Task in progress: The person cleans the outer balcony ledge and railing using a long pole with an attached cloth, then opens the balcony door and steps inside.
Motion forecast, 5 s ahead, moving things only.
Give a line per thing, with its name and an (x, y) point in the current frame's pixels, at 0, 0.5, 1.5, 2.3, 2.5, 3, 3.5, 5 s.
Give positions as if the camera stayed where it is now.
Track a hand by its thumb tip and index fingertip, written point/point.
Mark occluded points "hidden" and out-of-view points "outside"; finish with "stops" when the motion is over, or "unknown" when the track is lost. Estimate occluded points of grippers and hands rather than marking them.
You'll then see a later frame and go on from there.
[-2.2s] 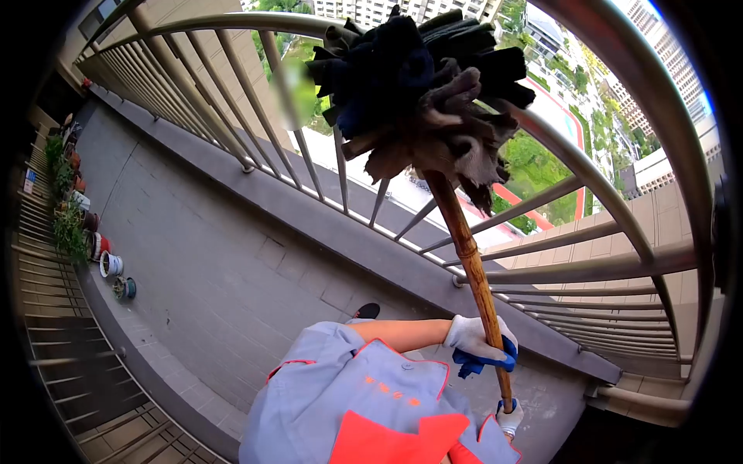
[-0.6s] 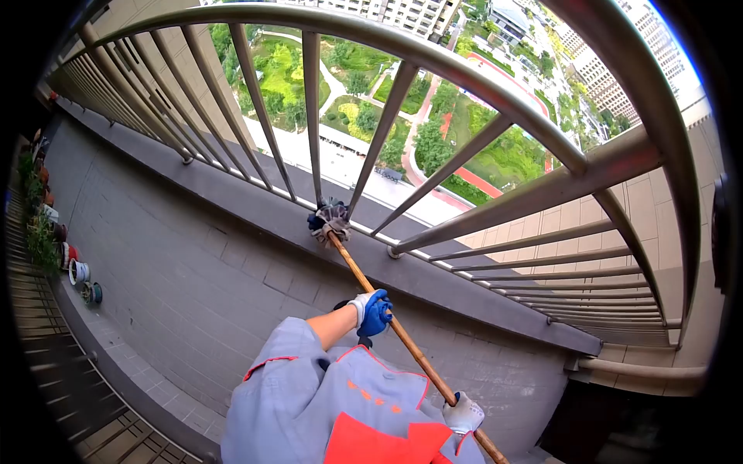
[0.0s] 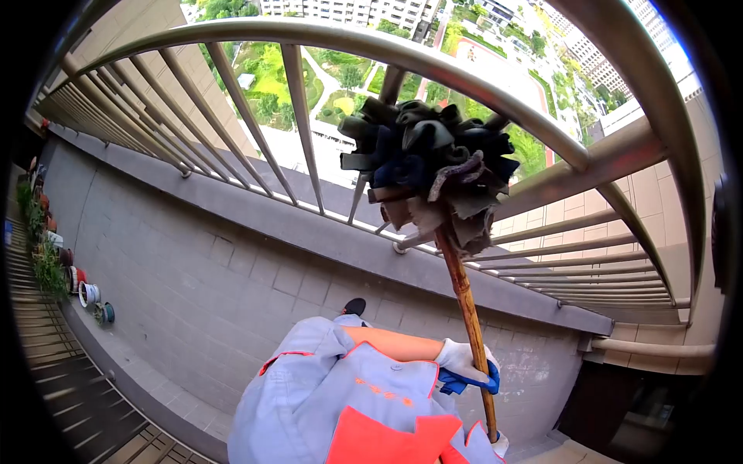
rag mop with bamboo handle: (453, 261) (407, 296) (432, 322) (472, 345) (476, 310) (473, 361) (504, 331) (542, 331)
blue cloth: (462, 380) (408, 344) (430, 361) (462, 385) (463, 336) (458, 394) (482, 360) (526, 356)
left hand: (490, 385)/(493, 388) (431, 328)/(432, 331) (447, 356)/(442, 355) (481, 359)/(476, 366) (476, 324)/(472, 333) (461, 397)/(459, 395) (498, 347)/(487, 341) (538, 344)/(532, 345)
right hand: (487, 435)/(491, 433) (471, 434)/(475, 435) (480, 437)/(484, 438) (489, 458)/(490, 459) (472, 424)/(475, 424) outside (496, 428)/(498, 427) (531, 427)/(530, 429)

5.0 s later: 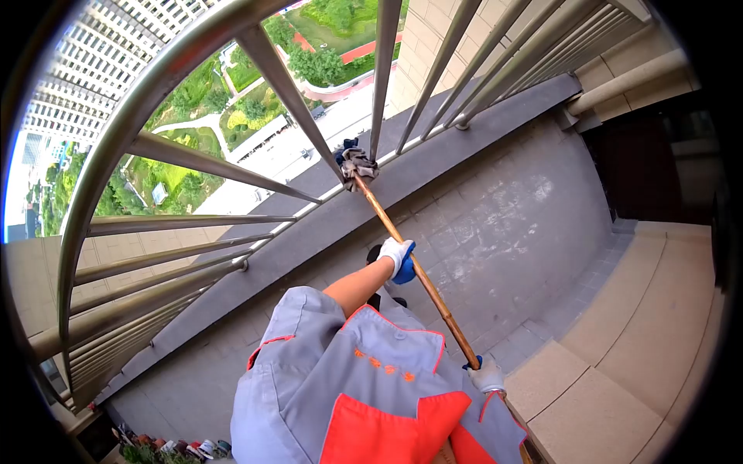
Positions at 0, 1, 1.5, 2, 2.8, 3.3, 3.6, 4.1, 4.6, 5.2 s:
rag mop with bamboo handle: (392, 230) (481, 199) (514, 186) (536, 176) (376, 217) (323, 200) (322, 239) (218, 215) (305, 255) (248, 253)
blue cloth: (404, 270) (490, 243) (528, 231) (551, 215) (450, 221) (421, 215) (371, 233) (280, 227) (356, 239) (287, 250)
left hand: (411, 241)/(406, 247) (498, 214)/(493, 219) (531, 200)/(525, 207) (553, 189)/(547, 193) (427, 195)/(426, 201) (401, 191)/(395, 187) (358, 210)/(367, 211) (304, 246)/(302, 240) (331, 230)/(335, 231) (272, 245)/(277, 246)
right hand: (467, 368)/(477, 363) (559, 336)/(561, 334) (591, 309)/(592, 311) (598, 305)/(597, 305) (546, 199)/(548, 192) (535, 187)/(536, 182) (482, 215)/(487, 205) (472, 195)/(472, 191) (446, 218)/(449, 205) (443, 202)/(449, 192)

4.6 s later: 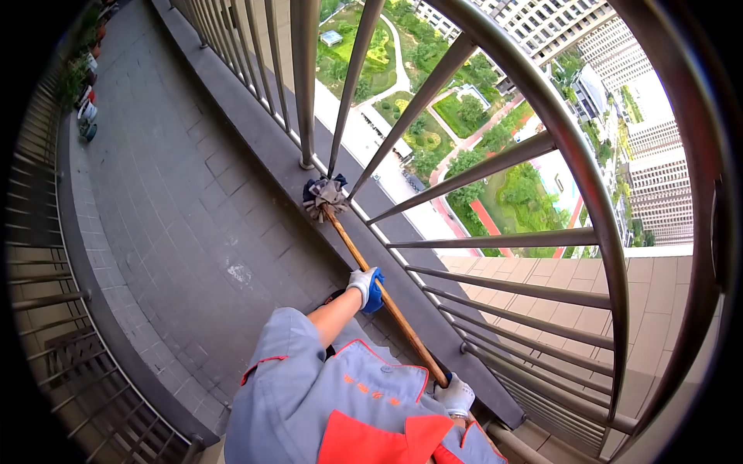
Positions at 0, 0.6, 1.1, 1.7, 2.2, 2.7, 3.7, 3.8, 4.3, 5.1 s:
rag mop with bamboo handle: (358, 256) (366, 205) (377, 253) (436, 322) (440, 327) (441, 342) (449, 363) (439, 367) (465, 382) (441, 397)
blue cloth: (373, 297) (406, 273) (410, 326) (449, 395) (449, 411) (447, 415) (455, 435) (436, 421) (481, 462) (434, 431)
left hand: (376, 272)/(376, 276) (408, 256)/(406, 260) (424, 310)/(421, 307) (465, 384)/(463, 386) (477, 400)/(471, 403) (466, 414)/(464, 414) (473, 434)/(469, 435) (457, 413)/(454, 418) outside/(494, 461) (450, 423)/(447, 427)
right hand: (438, 383)/(446, 381) (443, 374)/(450, 376) (452, 397)/(457, 397) (447, 441)/(450, 440) (461, 453)/(463, 452) outside outside outside outside outside

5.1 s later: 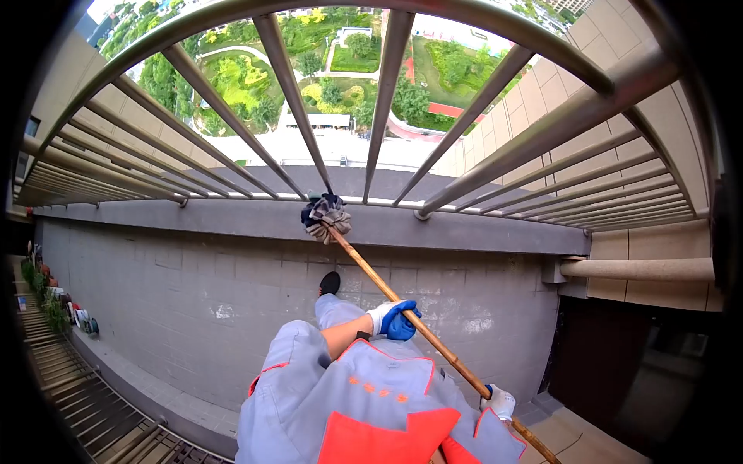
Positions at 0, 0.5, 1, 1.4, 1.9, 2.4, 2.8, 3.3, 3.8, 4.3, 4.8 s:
rag mop with bamboo handle: (377, 281) (408, 241) (410, 277) (453, 220) (435, 287) (482, 246) (459, 299) (484, 278) (510, 266) (527, 266) (542, 297)
blue cloth: (399, 327) (457, 324) (443, 348) (492, 339) (446, 343) (504, 355) (457, 344) (475, 317) (500, 301) (517, 298) (530, 329)
left hand: (414, 304)/(417, 313) (469, 319)/(473, 320) (467, 337)/(469, 339) (511, 332)/(512, 325) (468, 321)/(468, 326) (522, 343)/(523, 337) (473, 324)/(472, 330) (487, 297)/(485, 302) (508, 283)/(507, 287) (527, 281)/(523, 286) (544, 312)/(538, 319)
right hand: (484, 396)/(487, 392) (488, 392)/(488, 388) (501, 415)/(502, 411) (494, 393)/(494, 389) (502, 418)/(504, 416) (487, 414)/(487, 411) (500, 428)/(502, 428) (512, 405)/(511, 404) (531, 392)/(530, 391) (539, 387)/(538, 387) (556, 404)/(554, 408)

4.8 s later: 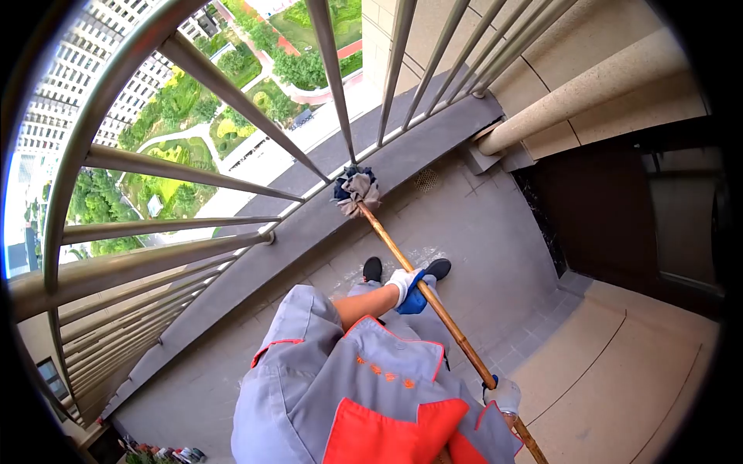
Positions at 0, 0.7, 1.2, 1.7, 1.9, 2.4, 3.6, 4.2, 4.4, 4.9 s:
rag mop with bamboo handle: (401, 258) (447, 229) (480, 218) (484, 202) (486, 175) (499, 166) (511, 117) (525, 107) (548, 95) (530, 143)
blue cloth: (413, 299) (471, 276) (504, 264) (505, 246) (503, 228) (517, 219) (510, 151) (560, 175) (592, 161) (555, 207)
left hand: (424, 268)/(422, 278) (472, 243)/(468, 251) (502, 228)/(501, 236) (503, 216)/(503, 224) (503, 194)/(500, 199) (526, 190)/(522, 196) (517, 138)/(516, 142) (570, 162)/(564, 163) (597, 143)/(594, 147) (568, 190)/(564, 194)
right hand: (488, 383)/(491, 385) (547, 343)/(549, 339) (578, 319)/(580, 318) (577, 309)/(577, 308) (573, 299)/(571, 299) (573, 308)/(573, 310) (542, 243)/(543, 247) (543, 286)/(542, 285) (555, 271)/(555, 270) (533, 311)/(534, 311)

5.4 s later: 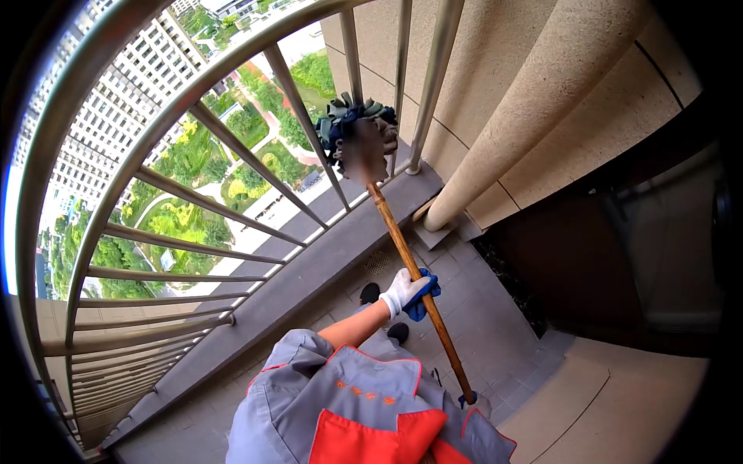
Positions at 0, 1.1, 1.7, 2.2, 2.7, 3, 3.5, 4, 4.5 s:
rag mop with bamboo handle: (397, 238) (377, 275) (366, 267) (338, 270) (364, 307) (318, 287) (349, 298) (276, 292) (317, 315)
blue cloth: (419, 302) (397, 318) (392, 330) (428, 356) (391, 342) (372, 356) (381, 339) (344, 370) (352, 340)
left hand: (434, 283)/(432, 288) (400, 284)/(400, 288) (400, 300)/(400, 304) (432, 365)/(438, 354) (394, 319)/(395, 322) (375, 333)/(383, 330) (374, 304)/(378, 306) (347, 386)/(348, 377) (336, 308)/(344, 312)
right hand: (462, 400)/(463, 399) (470, 393)/(474, 392) (441, 391)/(442, 387) (507, 375)/(507, 369) (486, 406)/(490, 396) (500, 370)/(499, 363) (490, 383)/(492, 374) (484, 362)/(481, 355) (453, 372)/(457, 364)

